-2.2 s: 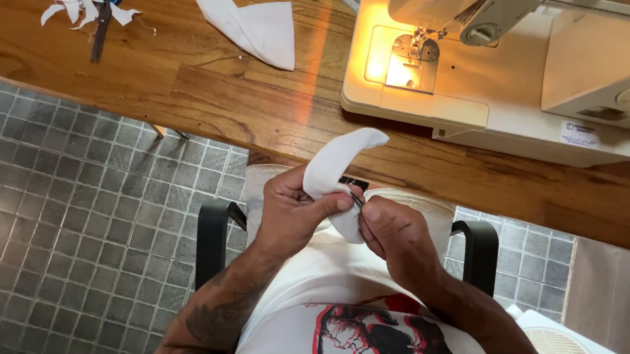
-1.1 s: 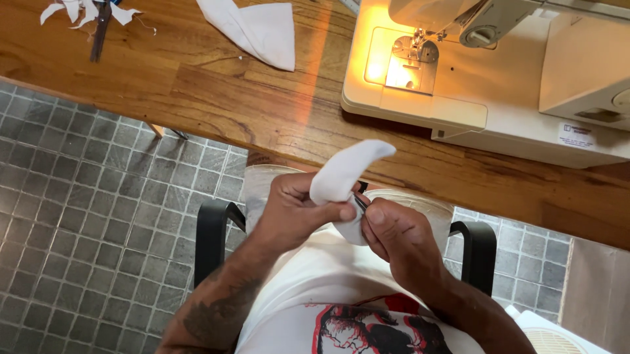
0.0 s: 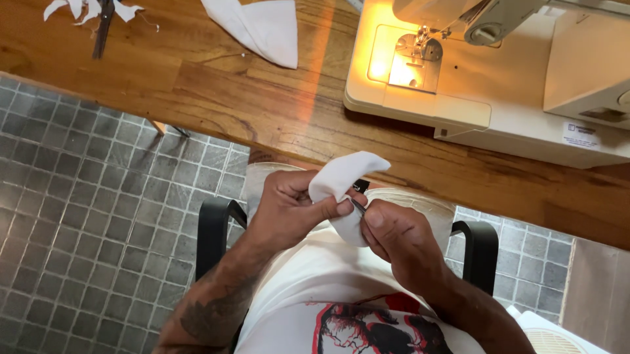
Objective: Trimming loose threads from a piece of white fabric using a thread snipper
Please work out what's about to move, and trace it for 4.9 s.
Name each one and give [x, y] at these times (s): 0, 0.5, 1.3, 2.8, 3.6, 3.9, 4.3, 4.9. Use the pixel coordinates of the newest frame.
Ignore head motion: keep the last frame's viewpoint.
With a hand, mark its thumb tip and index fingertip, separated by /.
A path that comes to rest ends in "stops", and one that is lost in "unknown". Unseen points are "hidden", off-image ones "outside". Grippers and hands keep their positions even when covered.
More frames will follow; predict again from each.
blue-handled thread snipper: [363, 209] [361, 210] [364, 215] [383, 224] [370, 220] stops
left hand: [353, 205]/[357, 195] [350, 206]/[356, 188] [351, 207]/[346, 183] [338, 198]/[330, 188] [348, 204]/[336, 200] [348, 202]/[336, 199] [346, 200]/[335, 197] [341, 202]/[330, 197]
right hand: [372, 213]/[385, 247] [368, 213]/[376, 243] [375, 211]/[371, 250] [377, 226]/[376, 198] [367, 223]/[377, 215] [365, 222]/[376, 210] stops

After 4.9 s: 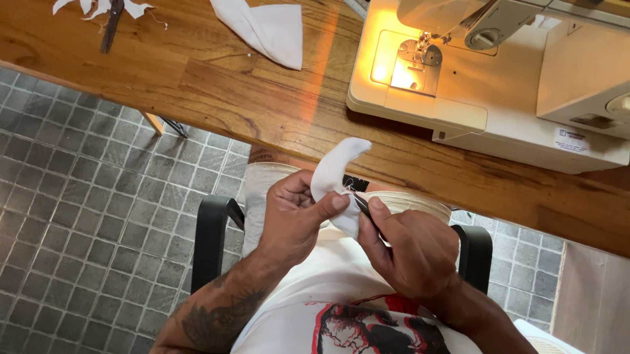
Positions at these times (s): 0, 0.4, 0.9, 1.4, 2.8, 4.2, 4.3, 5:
curved white fabric piece: [333, 183] [334, 184] [338, 186] [336, 187] [336, 187] [339, 185] [333, 184] [319, 186]
blue-handled thread snipper: [369, 212] [369, 210] [374, 214] [367, 209] [370, 219] [373, 207] [374, 206] [380, 231]
left hand: [344, 198]/[333, 192] [346, 199]/[336, 190] [350, 203]/[340, 194] [351, 199]/[337, 198] [343, 200]/[328, 189] [349, 205]/[337, 193] [339, 200]/[330, 187] [319, 198]/[315, 154]
right hand: [365, 218]/[376, 202] [366, 217]/[377, 202] [371, 219]/[381, 205] [364, 218]/[376, 204] [384, 218]/[370, 235] [389, 203]/[361, 228] [391, 202]/[363, 226] [343, 215]/[354, 215]

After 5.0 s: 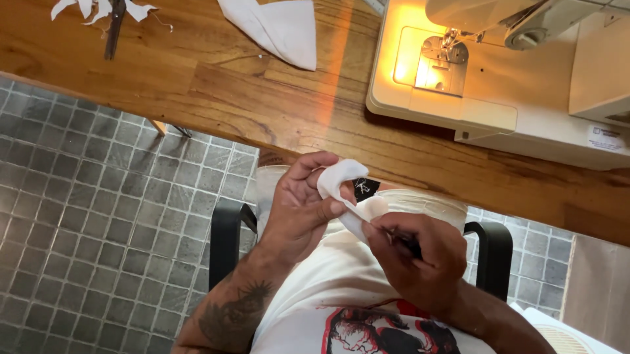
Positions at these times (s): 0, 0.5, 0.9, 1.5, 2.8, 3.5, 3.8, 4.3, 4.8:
curved white fabric piece: [341, 196] [344, 210] [350, 223] [358, 233] stops
blue-handled thread snipper: [408, 242] [402, 230] [410, 238] [391, 243] [382, 239] [379, 239] stops
left hand: [342, 209]/[334, 162] [335, 205]/[330, 157] [359, 223]/[319, 210] [364, 241]/[336, 205] [366, 247]/[339, 194] [364, 249]/[350, 201] [362, 245]/[346, 194] [362, 245]/[344, 191] [365, 242]/[347, 188]
right hand: [368, 225]/[380, 226] [371, 231]/[379, 229] [379, 236]/[391, 231] [414, 248]/[393, 246] [394, 240]/[401, 261] [392, 238]/[397, 260] [393, 237]/[399, 259] [392, 240]/[392, 260] [386, 241]/[392, 265]

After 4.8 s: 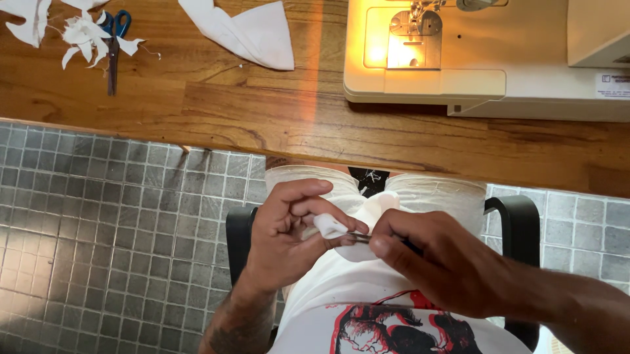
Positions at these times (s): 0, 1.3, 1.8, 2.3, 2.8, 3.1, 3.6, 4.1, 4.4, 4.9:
curved white fabric piece: [342, 234] [344, 235] [351, 232] [353, 222] [364, 226] [362, 226] [366, 224] [361, 209] [359, 205] [357, 205]
blue-handled thread snipper: [369, 239] [365, 233] [370, 224] [401, 214] [407, 205] [437, 182] [411, 197] [394, 231] [394, 222] [382, 209]
left hand: [354, 241]/[327, 190] [348, 235]/[331, 186] [355, 232]/[334, 187] [355, 229]/[333, 190] [361, 228]/[348, 182] [355, 223]/[345, 179] [366, 225]/[361, 212] [359, 204]/[347, 214] [360, 201]/[341, 213] [362, 205]/[343, 219]
right hand: [375, 238]/[389, 261] [380, 231]/[384, 265] [386, 227]/[389, 260] [367, 230]/[373, 233] [372, 219]/[376, 219] [398, 196]/[399, 200] [381, 210]/[380, 210] [412, 234]/[402, 259] [397, 218]/[402, 252] [390, 216]/[394, 247]

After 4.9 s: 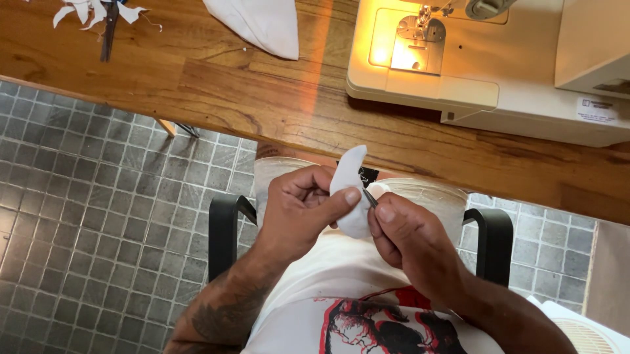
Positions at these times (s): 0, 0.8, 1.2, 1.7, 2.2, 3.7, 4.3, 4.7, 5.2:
curved white fabric piece: [350, 194] [356, 196] [359, 201] [351, 192] [348, 193] [354, 196] [346, 189] [355, 192] [361, 205]
blue-handled thread snipper: [373, 202] [417, 199] [409, 195] [384, 211] [374, 204] [415, 179] [391, 202] [398, 187] [403, 176]
left hand: [356, 194]/[336, 207] [356, 199]/[351, 203] [361, 200]/[356, 198] [350, 183]/[347, 189] [351, 184]/[340, 197] [353, 186]/[348, 189] [348, 171]/[342, 168] [356, 177]/[355, 172] [354, 174]/[361, 166]
right hand: [381, 208]/[381, 240] [380, 202]/[380, 190] [374, 201]/[378, 205] [388, 213]/[382, 243] [382, 205]/[381, 239] [384, 179]/[378, 182] [356, 203]/[358, 205] [360, 208]/[364, 193] [370, 182]/[371, 172]

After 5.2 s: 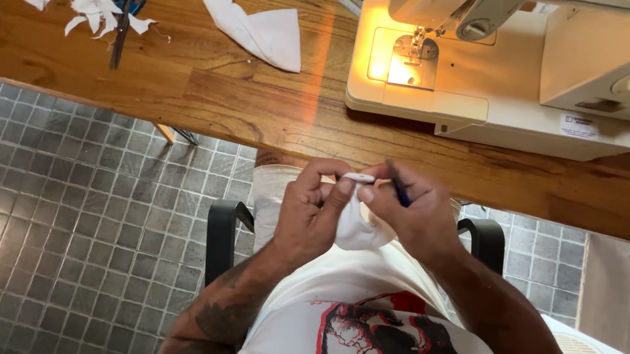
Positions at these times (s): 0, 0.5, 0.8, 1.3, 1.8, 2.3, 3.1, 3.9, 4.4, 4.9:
curved white fabric piece: [357, 211] [365, 207] [355, 198] [345, 202] [349, 203] [348, 204] [345, 198] [346, 198] stops
blue-handled thread snipper: [398, 185] [415, 178] [388, 197] [367, 218] [369, 216] [367, 211] [364, 204] stops
left hand: [350, 181]/[358, 175] [366, 205]/[362, 203] [353, 200]/[355, 200] [354, 214]/[349, 201] [352, 205]/[359, 200] [355, 208]/[351, 201] [352, 198]/[360, 193] [352, 198]/[349, 205] [352, 200]/[354, 197] [355, 201]/[357, 205]
right hand: [366, 190]/[367, 180] [383, 173]/[381, 176] [392, 207]/[381, 228] [377, 227]/[377, 250] [381, 219]/[386, 256] [376, 217]/[378, 249] [374, 210]/[366, 243] stops

